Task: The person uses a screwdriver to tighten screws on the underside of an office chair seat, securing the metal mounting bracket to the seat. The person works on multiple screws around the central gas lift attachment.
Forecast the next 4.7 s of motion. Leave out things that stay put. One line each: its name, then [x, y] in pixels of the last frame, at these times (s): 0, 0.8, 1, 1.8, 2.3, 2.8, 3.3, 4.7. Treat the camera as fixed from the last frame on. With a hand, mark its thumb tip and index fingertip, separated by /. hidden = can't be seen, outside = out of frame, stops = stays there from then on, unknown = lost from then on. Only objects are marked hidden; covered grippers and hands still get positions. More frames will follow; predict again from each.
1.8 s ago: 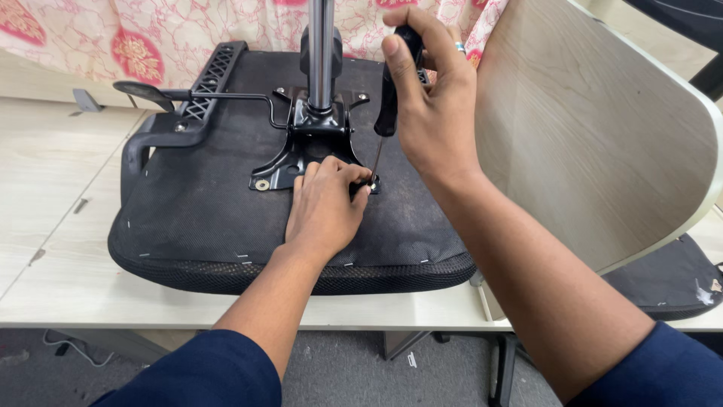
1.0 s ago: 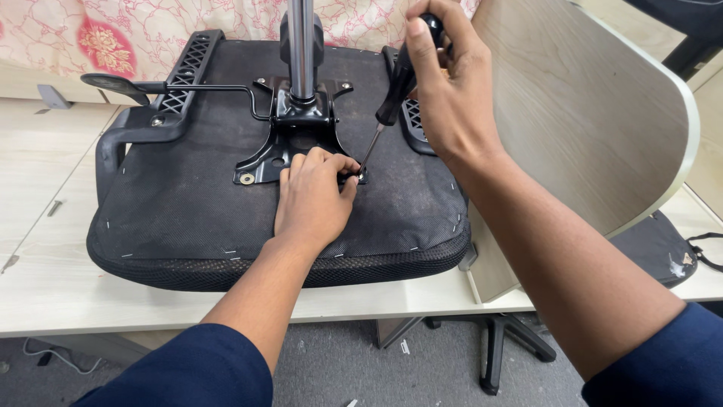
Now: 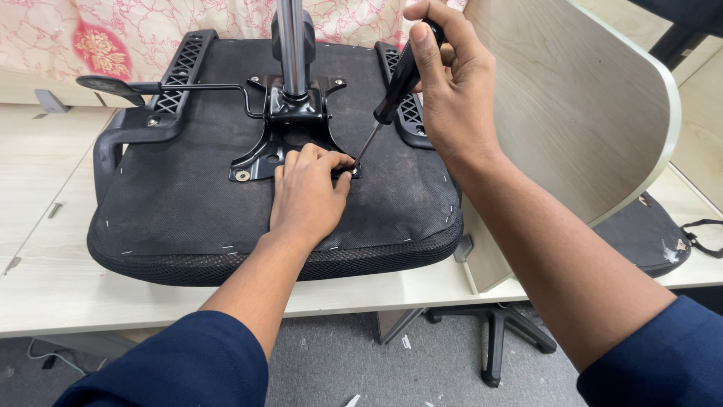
black-handled screwdriver: [398, 88] [375, 94] [372, 89] [368, 82] [348, 72] [333, 74] [316, 74] [351, 71]
right hand: [416, 35]/[406, 22] [378, 31]/[367, 20] [381, 28]/[366, 22] [385, 22]/outside outside [331, 9]/outside [309, 5]/outside [358, 11]/outside

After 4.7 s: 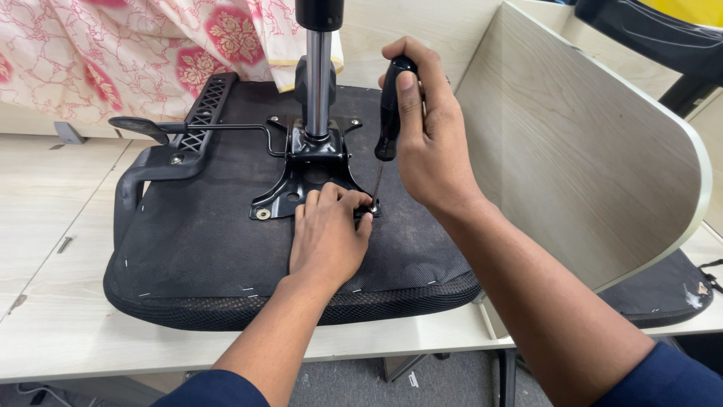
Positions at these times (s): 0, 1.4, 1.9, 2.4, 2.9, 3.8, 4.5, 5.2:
black-handled screwdriver: [389, 127] [395, 130] [398, 134] [410, 141] [410, 148] [418, 140] [408, 136] [406, 131]
right hand: [401, 77]/[387, 55] [402, 79]/[395, 50] [424, 78]/[399, 65] [433, 92]/[416, 74] [433, 100]/[421, 89] [449, 90]/[421, 71] [409, 84]/[402, 55] [414, 89]/[408, 63]

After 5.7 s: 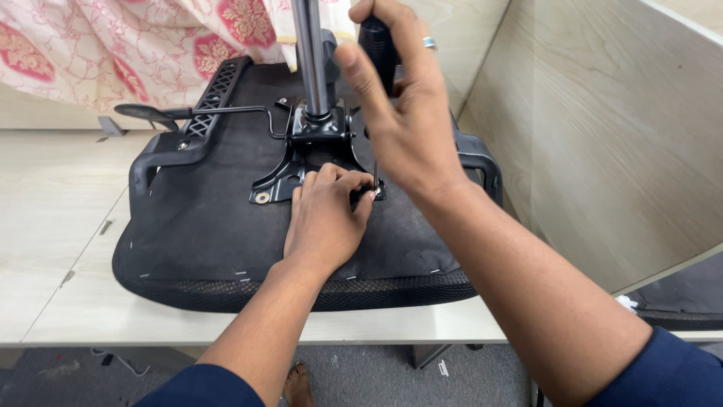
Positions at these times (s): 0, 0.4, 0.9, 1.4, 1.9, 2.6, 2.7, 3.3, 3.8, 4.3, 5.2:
black-handled screwdriver: [382, 77] [376, 105] [387, 98] [397, 93] [379, 91] [392, 100] [390, 100] [381, 97] [380, 96] [380, 94] [380, 87]
left hand: [370, 197]/[368, 184] [371, 196]/[369, 184] [378, 188]/[366, 189] [377, 188]/[368, 193] [378, 188]/[365, 193] [377, 188]/[364, 194] [377, 188]/[362, 195] [375, 190]/[362, 198] [378, 187]/[370, 183] [377, 183]/[367, 185] [376, 175]/[371, 174]
right hand: [345, 56]/[354, 26] [375, 54]/[370, 30] [360, 85]/[397, 10] [377, 97]/[408, 51] [360, 122]/[375, 99] [362, 120]/[381, 116] [360, 118]/[381, 109] [360, 118]/[377, 90] [361, 114]/[371, 112] [360, 113]/[375, 107] [374, 107]/[369, 87]

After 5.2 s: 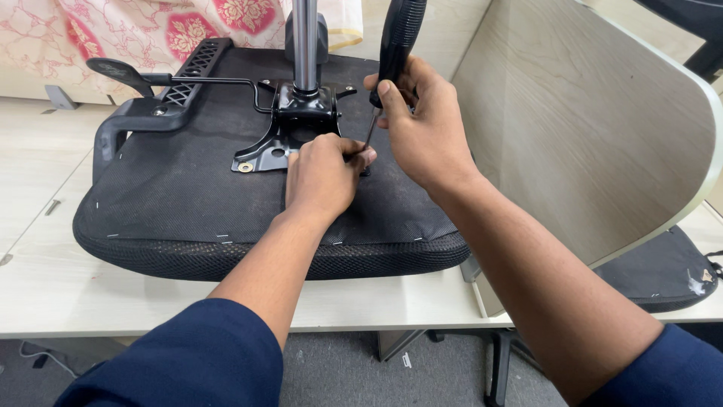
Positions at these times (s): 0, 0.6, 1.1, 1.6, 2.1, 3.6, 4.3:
black-handled screwdriver: [390, 66] [383, 65] [378, 66] [377, 67] [390, 69] [392, 73] [397, 82]
right hand: [383, 84]/[378, 66] [367, 77]/[371, 64] [371, 76]/[378, 57] [371, 78]/[373, 68] [374, 82]/[378, 73] [376, 89]/[379, 82] [382, 94]/[388, 77]

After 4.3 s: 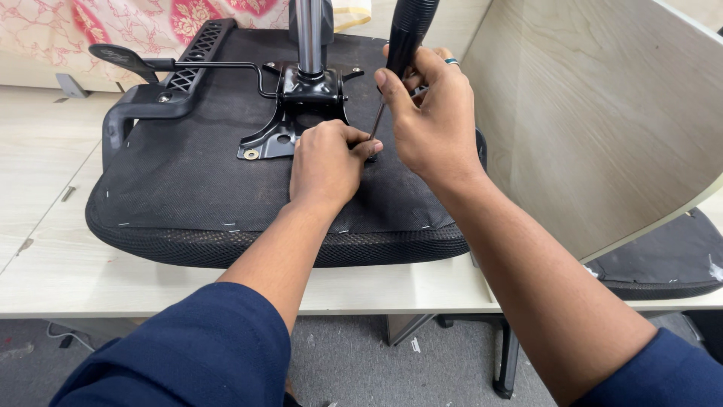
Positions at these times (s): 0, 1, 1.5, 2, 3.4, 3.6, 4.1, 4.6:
black-handled screwdriver: [396, 61] [392, 51] [380, 45] [385, 52] [399, 54] [404, 61] [394, 62] [395, 60]
right hand: [380, 74]/[387, 56] [372, 62]/[390, 67] [366, 61]/[368, 51] [365, 75]/[376, 67] [381, 71]/[386, 63] [376, 71]/[390, 65] [372, 71]/[388, 65] [384, 71]/[388, 60]

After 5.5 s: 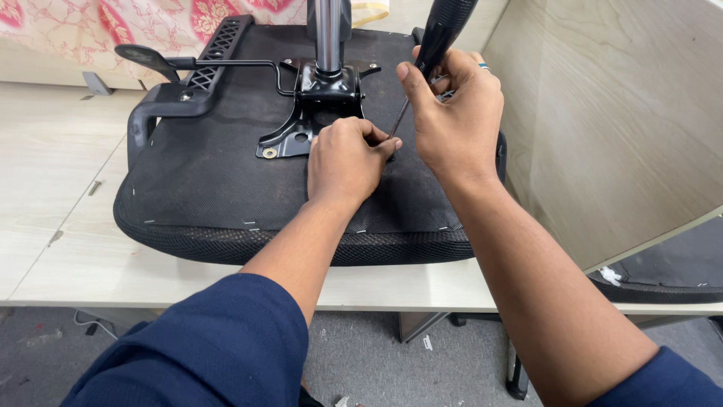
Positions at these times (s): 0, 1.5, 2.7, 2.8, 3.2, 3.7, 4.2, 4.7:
black-handled screwdriver: [426, 61] [424, 57] [406, 59] [410, 58] [408, 55] [427, 48] [433, 58] [422, 59]
right hand: [401, 64]/[415, 55] [401, 64]/[415, 54] [385, 68]/[402, 50] [395, 69]/[402, 59] [380, 63]/[398, 64] [406, 51]/[418, 34] [417, 61]/[419, 53] [406, 62]/[412, 50]

